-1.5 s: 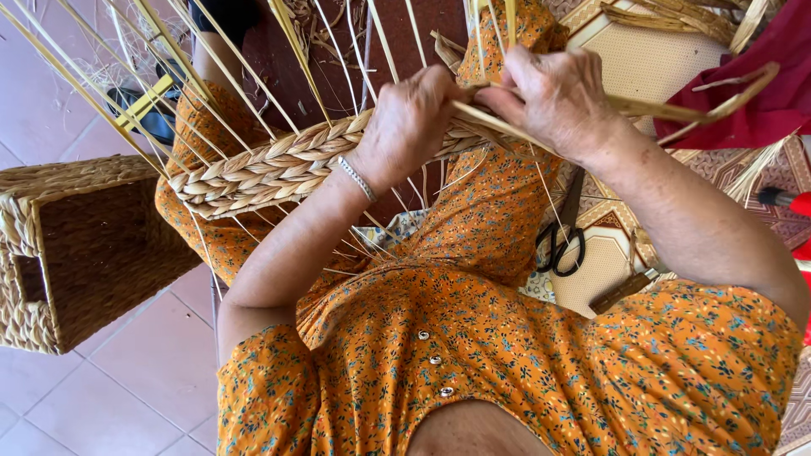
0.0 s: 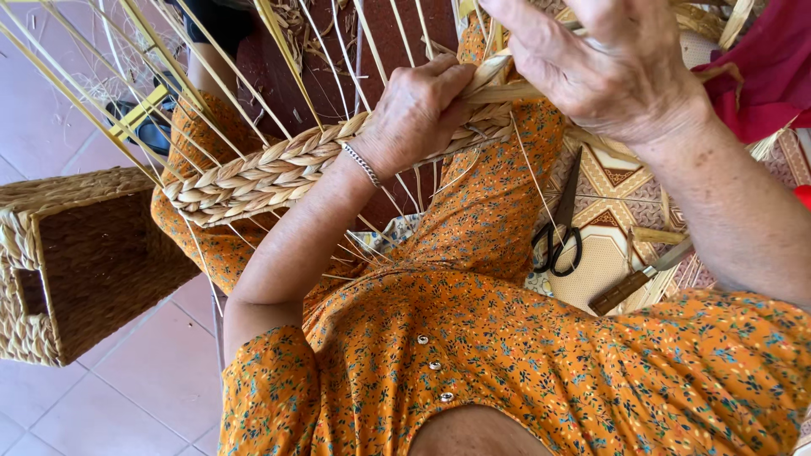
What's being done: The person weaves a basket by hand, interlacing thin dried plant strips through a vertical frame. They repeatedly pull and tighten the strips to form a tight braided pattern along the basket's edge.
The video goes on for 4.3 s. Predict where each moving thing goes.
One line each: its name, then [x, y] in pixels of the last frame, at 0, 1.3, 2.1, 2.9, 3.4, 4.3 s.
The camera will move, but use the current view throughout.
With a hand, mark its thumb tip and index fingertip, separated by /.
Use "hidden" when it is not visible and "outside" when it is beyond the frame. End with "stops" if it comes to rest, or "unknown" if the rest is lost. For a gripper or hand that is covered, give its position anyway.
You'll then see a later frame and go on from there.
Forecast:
unfinished woven basket on yellow frame: [323, 157] [331, 159] [336, 156] [331, 167] [349, 148] [377, 140]
long tan dried plant strip: [558, 38] [573, 135] [651, 24] [509, 89] [551, 70] [592, 73]
left hand: [464, 102]/[472, 76] [480, 64]/[459, 54] [495, 91]/[497, 38] [498, 106]/[477, 106] [389, 166]/[393, 152] [373, 197]/[374, 184]
right hand: [541, 29]/[518, 14] [512, 99]/[528, 96] [588, 39]/[613, 13] [504, 55]/[510, 39] [563, 12]/[552, 32] [617, 28]/[617, 21]

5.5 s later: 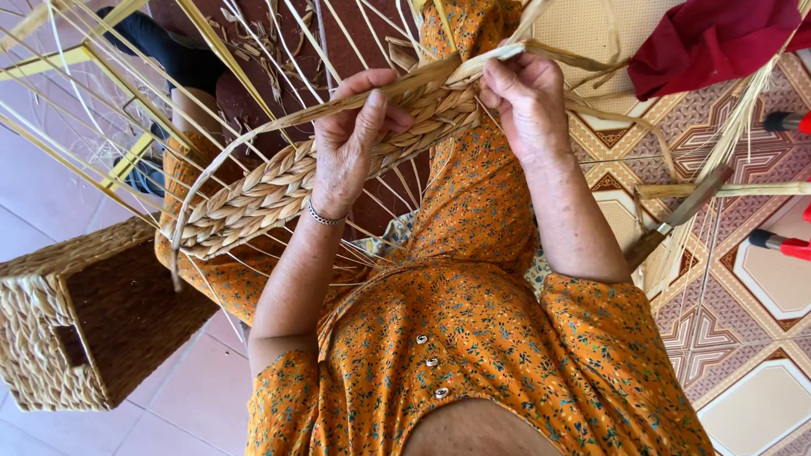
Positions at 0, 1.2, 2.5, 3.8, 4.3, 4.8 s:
unfinished woven basket on yellow frame: [317, 165] [315, 167] [318, 177] [331, 155] stops
long tan dried plant strip: [310, 114] [380, 248] [385, 267] [360, 243] [360, 243] hidden
dried plant strip with pale tip: hidden hidden hidden outside [398, 134] [247, 255]
left hand: [378, 99]/[390, 76] [440, 161]/[445, 136] [461, 108]/[433, 45] [277, 181]/[298, 186] [326, 118]/[349, 98] unknown
right hand: [488, 61]/[492, 58] [454, 20]/[456, 17] [453, 31]/[473, 27] outside [468, 154]/[470, 144] [475, 98]/[477, 79]

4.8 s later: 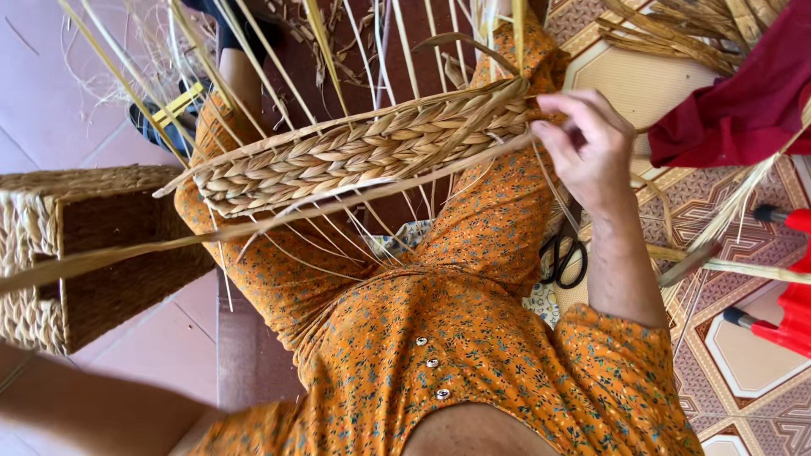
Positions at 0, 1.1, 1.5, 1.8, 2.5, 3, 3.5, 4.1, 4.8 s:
dried plant strip with pale tip: [279, 218] [332, 130] [332, 139] [330, 144] [303, 178] [314, 176] [304, 127] [351, 103] [305, 125]
right hand: [528, 124]/[534, 107] [520, 105]/[512, 93] [519, 85]/[522, 65] [516, 75]/[515, 60] [483, 92]/[490, 92] [486, 55]/[503, 34] [473, 100]/[477, 80] [487, 80]/[492, 65] [457, 85]/[469, 89]

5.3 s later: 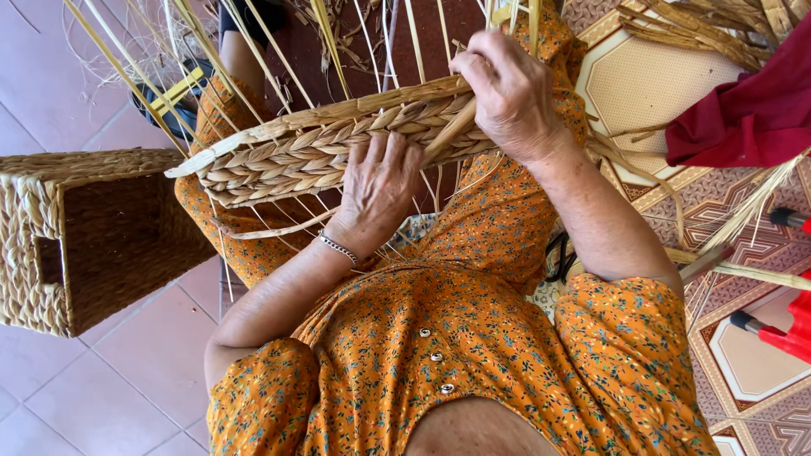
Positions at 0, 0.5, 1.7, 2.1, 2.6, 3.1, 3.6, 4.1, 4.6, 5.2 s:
unfinished woven basket on yellow frame: [367, 142] [361, 154] [360, 150] [365, 152] [366, 142] [361, 154] [356, 154] [364, 150] [367, 148] [360, 153]
dried plant strip with pale tip: [323, 117] [304, 147] [295, 194] [284, 191] [287, 152] [308, 76] [295, 48] [217, 115] [252, 174] [259, 168]
left hand: [418, 174]/[410, 152] [411, 106]/[411, 94] [382, 118]/[383, 109] [362, 128]/[362, 125] [335, 145]/[334, 134] [412, 82]/[409, 71] [379, 125]/[396, 130] [378, 127]/[356, 115] [363, 150]/[362, 151] [315, 130]/[319, 116]
right hand: [465, 54]/[460, 49] [454, 100]/[460, 79] [443, 80]/[453, 82] [451, 62]/[461, 68] [448, 119]/[435, 96] [442, 97]/[448, 76] [424, 86]/[436, 63] [412, 101]/[426, 100] [418, 78]/[435, 85] [415, 122]/[409, 102]

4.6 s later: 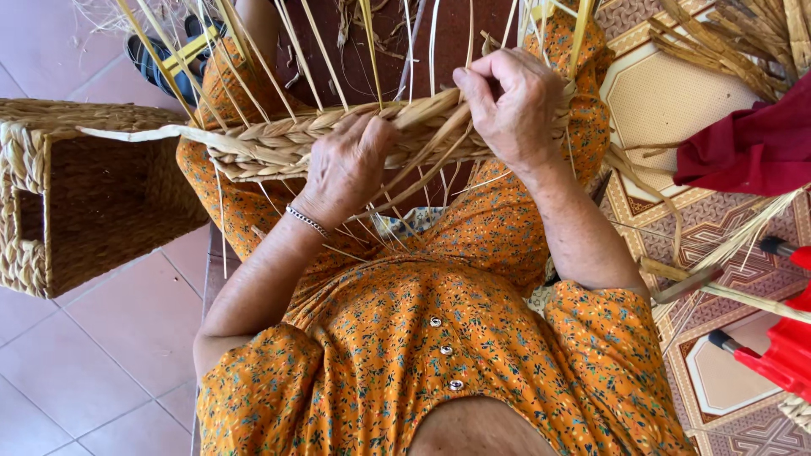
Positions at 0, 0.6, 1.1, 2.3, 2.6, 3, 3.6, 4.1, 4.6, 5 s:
dried plant strip with pale tip: [272, 146] [283, 140] [282, 172] [269, 183] [265, 179] [284, 174] [274, 58] [280, 115] [241, 135] [232, 153]
left hand: [387, 135]/[387, 135] [345, 107]/[352, 94] [447, 53]/[424, 38] [351, 142]/[333, 144] [310, 184]/[281, 152] [335, 149]/[339, 129] [424, 61]/[415, 57] [355, 110]/[387, 95] [358, 134]/[337, 138] [271, 137]/[237, 119]
right hand: [456, 67]/[472, 76] [449, 112]/[447, 90] [459, 91]/[459, 78] [444, 70]/[455, 73] [438, 65]/[429, 70] [433, 86]/[420, 81] [439, 90]/[438, 83] [424, 82]/[426, 83] [419, 74]/[426, 83] [430, 64]/[434, 70]

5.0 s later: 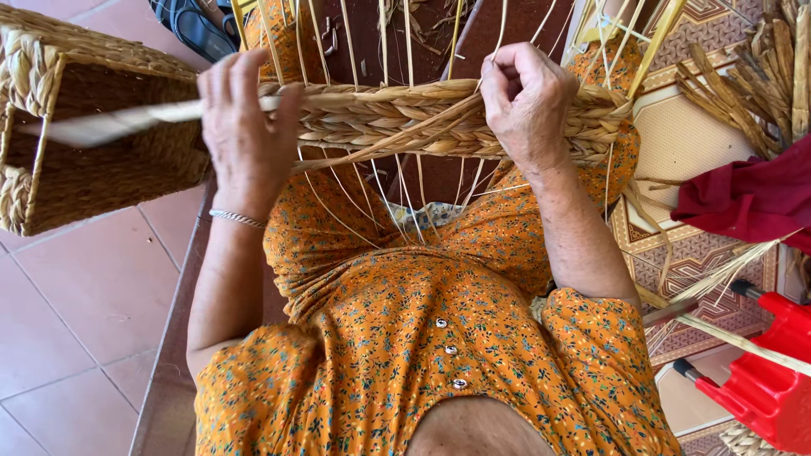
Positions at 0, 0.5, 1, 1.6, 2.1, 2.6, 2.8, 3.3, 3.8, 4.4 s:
dried plant strip with pale tip: [266, 99] [290, 109] [290, 112] [299, 141] [284, 141] [261, 149] [289, 30] [316, 37] [301, 119] [292, 120]
left hand: [313, 91]/[281, 63] [379, 108]/[374, 105] [438, 110]/[449, 80] [448, 58]/[430, 23] [329, 64]/[345, 62] [335, 126]/[332, 120] [367, 98]/[381, 79] [354, 20]/[379, 47] [365, 103]/[349, 75] [354, 118]/[349, 112]
right hand: [489, 53]/[493, 60] [457, 97]/[450, 65] [471, 58]/[486, 39] [464, 81]/[459, 67] [458, 76]/[462, 51] [442, 103]/[433, 75] [436, 84]/[437, 69] [441, 61]/[442, 59] [428, 74]/[430, 76] [412, 74]/[403, 66]

